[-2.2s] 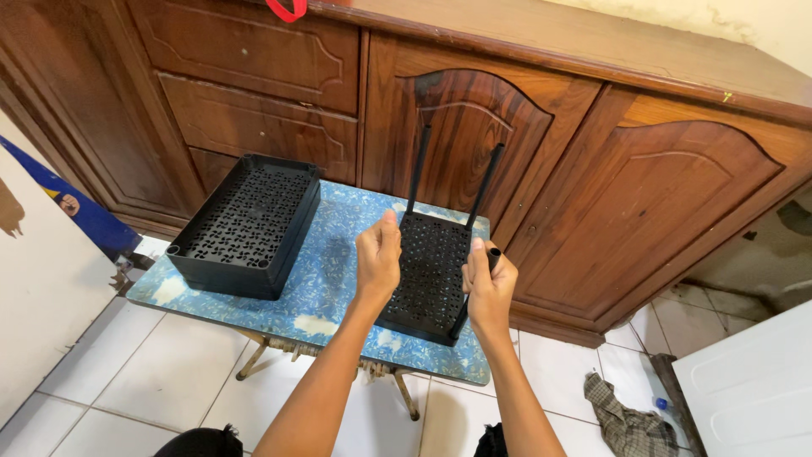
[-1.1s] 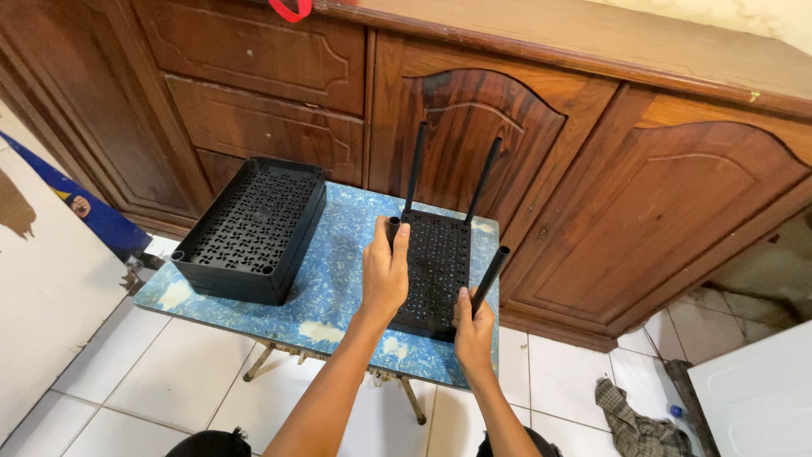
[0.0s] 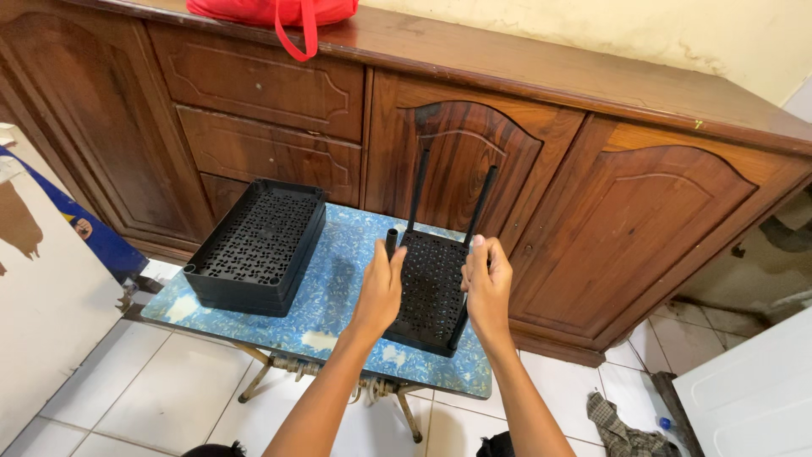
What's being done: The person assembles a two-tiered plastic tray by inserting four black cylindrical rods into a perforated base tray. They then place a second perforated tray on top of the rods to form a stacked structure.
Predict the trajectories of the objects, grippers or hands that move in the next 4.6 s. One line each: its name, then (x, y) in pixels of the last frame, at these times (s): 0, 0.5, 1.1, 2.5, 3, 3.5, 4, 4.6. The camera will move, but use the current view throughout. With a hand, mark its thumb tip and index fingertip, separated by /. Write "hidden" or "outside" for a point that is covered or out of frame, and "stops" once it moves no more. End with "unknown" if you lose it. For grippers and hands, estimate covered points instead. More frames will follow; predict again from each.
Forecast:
black cylindrical rod: (466, 308) (468, 297) (469, 298) (471, 291) (473, 297) (464, 302) stops
black cylindrical rod: (390, 251) (384, 266) (385, 264) (389, 265) (380, 282) stops
left hand: (401, 250)/(391, 248) (387, 306)/(381, 298) (385, 310)/(381, 303) (386, 307)/(384, 298) (355, 314)/(367, 293) (283, 280)/(290, 269) (221, 293)/(234, 268) (227, 281)/(224, 267)
right hand: (480, 238)/(474, 262) (451, 310)/(444, 307) (447, 319)/(441, 314) (474, 264)/(466, 273) (474, 269)/(487, 257) (339, 260)/(342, 232) (264, 299)/(254, 268) (273, 283)/(271, 272)

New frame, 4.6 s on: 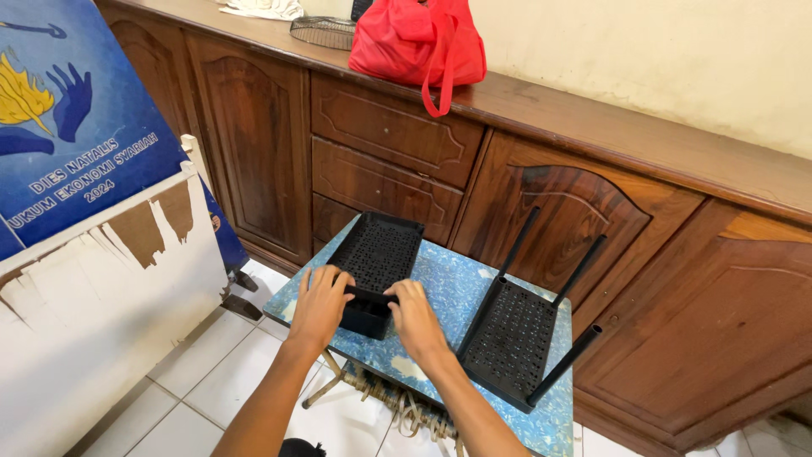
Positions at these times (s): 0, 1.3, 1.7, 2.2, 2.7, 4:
black perforated tray: (377, 255) (612, 205) (613, 210) (610, 210) (592, 226) (556, 248)
left hand: (351, 295)/(350, 283) (572, 209)/(593, 183) (574, 212)/(592, 188) (571, 211)/(589, 187) (549, 235)/(566, 214) (518, 289)/(517, 273)
right hand: (390, 305)/(389, 295) (695, 242)/(712, 206) (691, 243)/(705, 211) (684, 246)/(694, 213) (654, 274)/(664, 244) (595, 337)/(612, 295)

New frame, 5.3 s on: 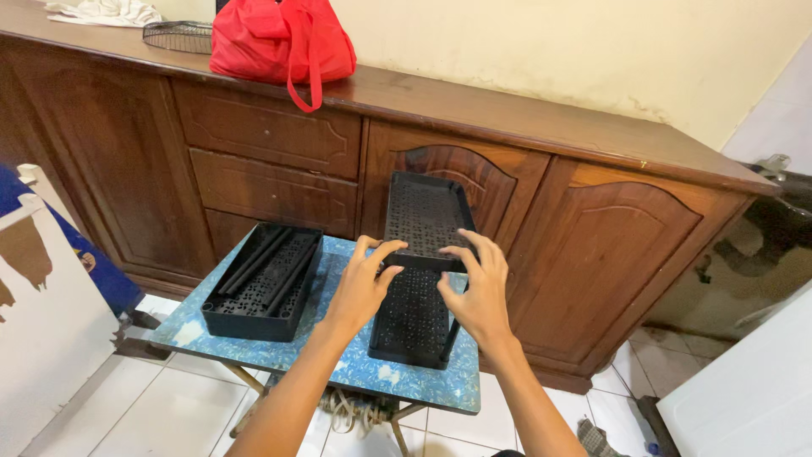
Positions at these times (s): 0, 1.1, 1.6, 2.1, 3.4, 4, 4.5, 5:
left hand: (400, 268)/(403, 244) (395, 272)/(400, 240) (394, 271)/(395, 237) (386, 248)/(381, 235) (386, 252)/(389, 237) (386, 250)/(388, 238) (408, 195)/(387, 177) (433, 206)/(411, 199)
right hand: (446, 278)/(448, 254) (449, 274)/(432, 256) (448, 276)/(432, 258) (442, 281)/(436, 257) (467, 252)/(466, 254) (479, 256)/(471, 260) stops

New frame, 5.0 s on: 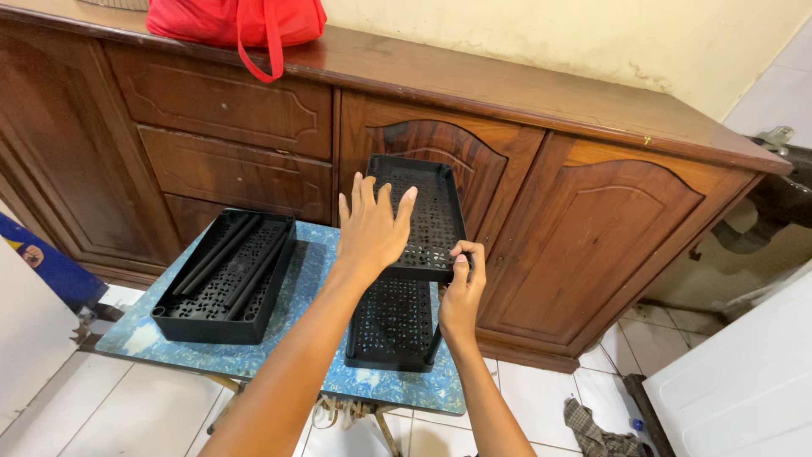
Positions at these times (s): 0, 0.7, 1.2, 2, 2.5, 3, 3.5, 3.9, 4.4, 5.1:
black perforated tray: (416, 216) (412, 221) (407, 216) (408, 212) (403, 213) (402, 218) (380, 211) (405, 142) (413, 174) (421, 175)
black cylindrical rod: hidden hidden hidden hidden hidden hidden (338, 275) (363, 277) (353, 330) (353, 330)
left hand: (410, 194)/(386, 185) (395, 142)/(382, 131) (370, 215)/(347, 190) (363, 222)/(359, 200) (331, 236)/(351, 238) (329, 253)/(370, 275) (321, 247)/(344, 284) (352, 249)/(369, 286) (373, 220)/(363, 207) (376, 192)/(361, 174)
right hand: (463, 253)/(453, 257) (461, 252)/(451, 258) (461, 252)/(448, 252) (440, 263)/(464, 227) (414, 276)/(416, 257) (373, 288)/(377, 270) (373, 276)/(380, 258) (401, 239)/(413, 226) (420, 214)/(449, 217) (479, 209)/(472, 189)

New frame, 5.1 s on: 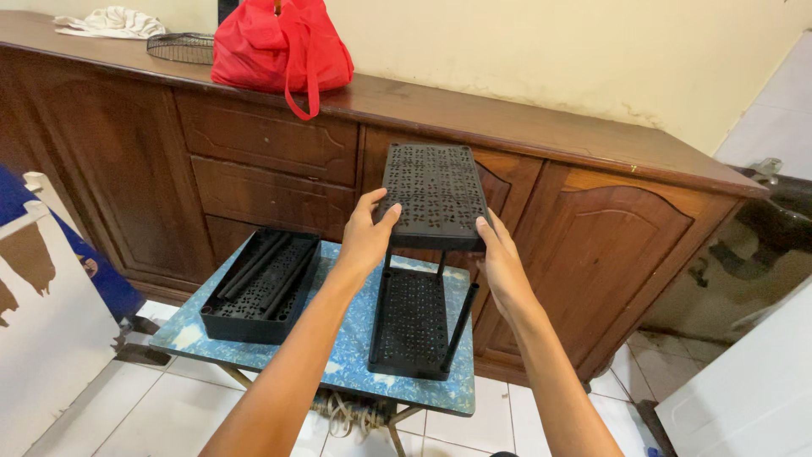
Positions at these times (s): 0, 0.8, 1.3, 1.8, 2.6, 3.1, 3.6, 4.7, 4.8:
black perforated tray: (434, 194) (441, 197) (440, 200) (437, 218) (432, 234) stops
left hand: (397, 208)/(384, 194) (394, 179)/(395, 173) (394, 185)/(394, 180) (391, 222)/(394, 208) (385, 255)/(395, 238) (384, 257)/(394, 237) (382, 257)/(391, 238) (429, 209)/(410, 192) (420, 215)/(397, 200)
right hand: (483, 221)/(477, 207) (502, 200)/(484, 205) (501, 203)/(486, 209) (497, 237)/(489, 220) (487, 272)/(481, 248) (486, 268)/(480, 245) (483, 272)/(477, 244) (443, 243)/(463, 230) (442, 244)/(463, 230)

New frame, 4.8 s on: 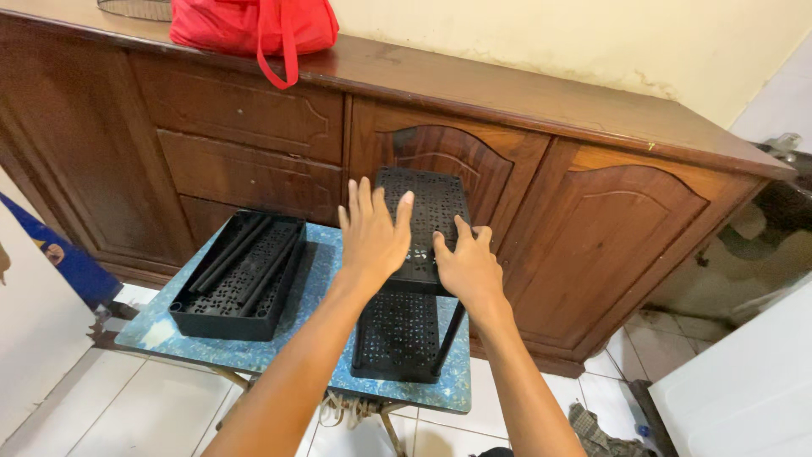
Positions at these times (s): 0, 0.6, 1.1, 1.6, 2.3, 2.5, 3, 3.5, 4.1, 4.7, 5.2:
black cylindrical rod: (449, 335) (449, 335) (449, 335) (449, 335) (389, 344) (376, 341) (346, 325) (339, 328) stops
black cylindrical rod: (359, 339) (359, 339) (359, 339) (345, 334) (325, 327) hidden hidden hidden hidden hidden hidden
left hand: (410, 201)/(385, 183) (420, 184)/(390, 156) (395, 217)/(361, 197) (411, 256)/(408, 241) (342, 217)/(332, 210) (340, 223)/(327, 208) (366, 277)/(343, 227) (370, 275)/(345, 227) (367, 275)/(344, 232) (364, 274)/(343, 244) (359, 278)/(340, 258)
right hand: (436, 233)/(460, 216) (433, 234)/(457, 217) (436, 238)/(459, 220) (449, 233)/(462, 213) (425, 284)/(417, 239) (411, 281)/(408, 238) (382, 273)/(392, 231) (382, 274)/(369, 231) (384, 271)/(369, 229) (384, 270)/(368, 228) (366, 276)/(359, 253)

